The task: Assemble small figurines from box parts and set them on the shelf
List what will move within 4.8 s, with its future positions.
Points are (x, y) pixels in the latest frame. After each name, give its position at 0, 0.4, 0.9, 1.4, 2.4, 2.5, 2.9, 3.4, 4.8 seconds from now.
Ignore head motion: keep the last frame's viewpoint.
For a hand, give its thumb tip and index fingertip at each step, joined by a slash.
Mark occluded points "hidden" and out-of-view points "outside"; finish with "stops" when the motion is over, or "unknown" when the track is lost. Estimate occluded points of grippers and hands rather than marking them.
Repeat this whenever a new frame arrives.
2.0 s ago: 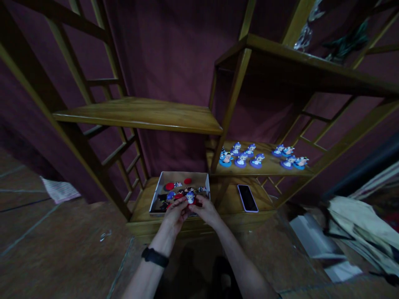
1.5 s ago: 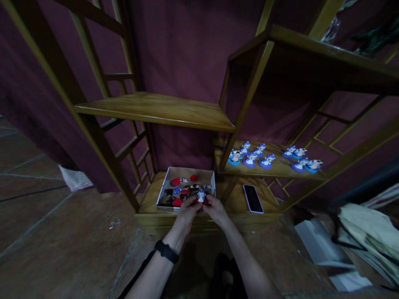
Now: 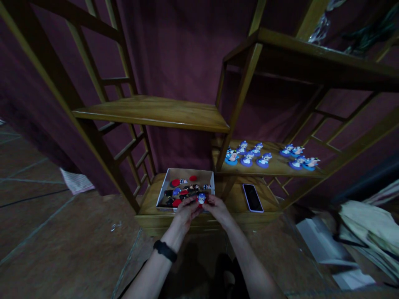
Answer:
blue and white figurine with red base: (202, 199) (204, 202) (185, 194) (170, 189) (162, 188) (162, 188) (162, 188) (160, 188) (149, 185)
left hand: (201, 202)/(197, 198) (204, 204)/(199, 200) (186, 199)/(181, 194) (170, 195)/(165, 190) (163, 193)/(160, 189) (163, 193)/(160, 190) (163, 193)/(161, 190) (161, 192)/(160, 188) (151, 190)/(151, 185)
right hand: (201, 205)/(200, 198) (203, 206)/(203, 198) (213, 201)/(212, 196) (213, 200)/(208, 197) (191, 200)/(191, 209) (187, 201)/(190, 211) (185, 197)/(188, 207) (203, 197)/(201, 193) (173, 203)/(174, 206)

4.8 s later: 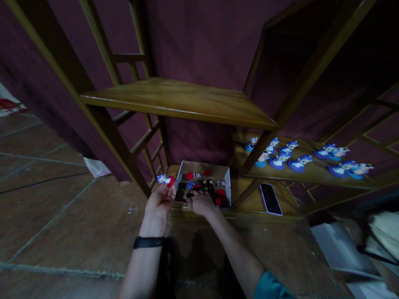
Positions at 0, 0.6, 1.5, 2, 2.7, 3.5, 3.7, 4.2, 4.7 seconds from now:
blue and white figurine with red base: (165, 179) (165, 179) (215, 190) (218, 190) (227, 199) (387, 172) (343, 199) (237, 204) (229, 198)
left hand: (167, 185)/(167, 180) (167, 184)/(165, 180) (215, 194)/(210, 189) (217, 195)/(212, 191) (225, 205)/(221, 197) (224, 205)/(223, 198) (233, 208)/(233, 200) (233, 209)/(233, 200) (231, 210)/(229, 200)
right hand: (189, 199)/(189, 201) (201, 197)/(193, 197) (216, 194)/(215, 187) (219, 195)/(217, 190) (229, 204)/(226, 194) outside/(396, 164) (358, 205)/(339, 186) (240, 208)/(239, 195) (231, 209)/(230, 199)

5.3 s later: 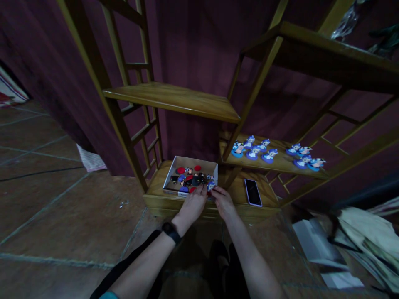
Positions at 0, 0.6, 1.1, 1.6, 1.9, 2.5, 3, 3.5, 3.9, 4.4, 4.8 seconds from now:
left hand: (206, 196)/(209, 186) (202, 198)/(208, 188) (208, 195)/(210, 191) (203, 188)/(203, 188) (204, 185)/(206, 189) (205, 190)/(209, 183) (206, 188)/(205, 186) (203, 187)/(204, 188) stops

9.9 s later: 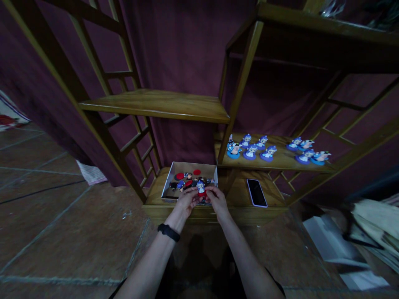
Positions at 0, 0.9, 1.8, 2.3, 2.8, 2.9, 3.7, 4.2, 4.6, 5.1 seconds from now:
right hand: (207, 190)/(205, 189) (207, 192)/(204, 190) (207, 197)/(201, 192) (205, 195)/(201, 191) (206, 192)/(206, 186) (206, 192)/(205, 187) (206, 193)/(206, 187) (207, 194)/(207, 187) (209, 194)/(210, 183) (211, 191)/(211, 184)

